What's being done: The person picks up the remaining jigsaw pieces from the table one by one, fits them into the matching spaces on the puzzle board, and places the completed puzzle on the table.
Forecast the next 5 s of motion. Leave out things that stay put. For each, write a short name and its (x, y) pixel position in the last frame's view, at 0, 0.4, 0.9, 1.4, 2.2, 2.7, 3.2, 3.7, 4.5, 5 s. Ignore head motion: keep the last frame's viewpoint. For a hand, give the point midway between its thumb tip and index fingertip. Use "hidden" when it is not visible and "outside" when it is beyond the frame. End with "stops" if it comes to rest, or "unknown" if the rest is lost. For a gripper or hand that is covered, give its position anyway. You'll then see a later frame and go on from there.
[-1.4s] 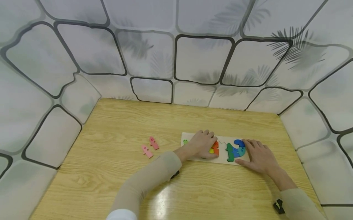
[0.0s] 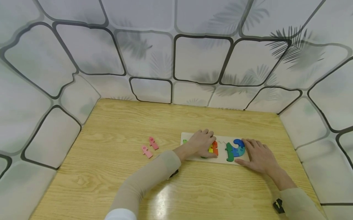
left hand: (215, 148) (215, 148) (215, 149) (215, 148) (210, 150) (206, 149) (195, 147) (182, 147) (160, 147) (151, 150)

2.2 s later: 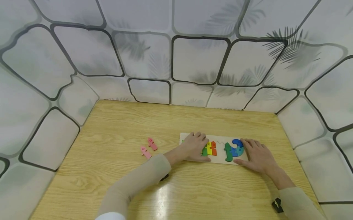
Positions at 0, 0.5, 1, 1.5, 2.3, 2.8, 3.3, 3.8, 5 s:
left hand: (209, 150) (205, 149) (194, 147) (181, 148) (159, 148) (150, 150) (146, 152) stops

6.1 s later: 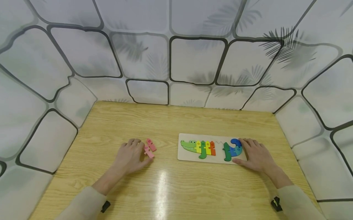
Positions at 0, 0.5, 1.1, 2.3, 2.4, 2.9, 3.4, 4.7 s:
light pink puzzle piece: (149, 152) (156, 149) (166, 149) (182, 149) (184, 150) (190, 150) (196, 149) (211, 150)
left hand: (147, 155) (154, 152) (164, 149) (182, 148) (184, 149) (190, 149) (196, 149) (210, 150)

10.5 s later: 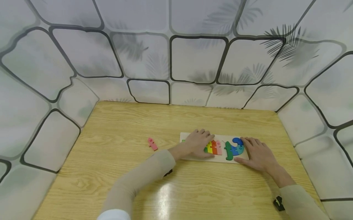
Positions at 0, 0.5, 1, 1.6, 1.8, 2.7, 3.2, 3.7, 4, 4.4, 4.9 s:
left hand: (214, 146) (207, 145) (196, 144) (184, 144) (180, 144) (162, 140) (156, 143) (153, 145) stops

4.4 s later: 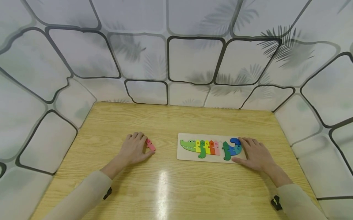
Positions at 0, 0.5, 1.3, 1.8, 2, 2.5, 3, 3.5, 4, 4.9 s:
dark pink puzzle piece: (151, 145) (152, 145) (162, 144) (169, 144) (170, 144) (177, 146) (183, 146) (190, 148) (197, 148) (207, 151)
left hand: (150, 146) (151, 146) (162, 143) (169, 143) (171, 143) (178, 144) (183, 145) (191, 146) (198, 146) (209, 150)

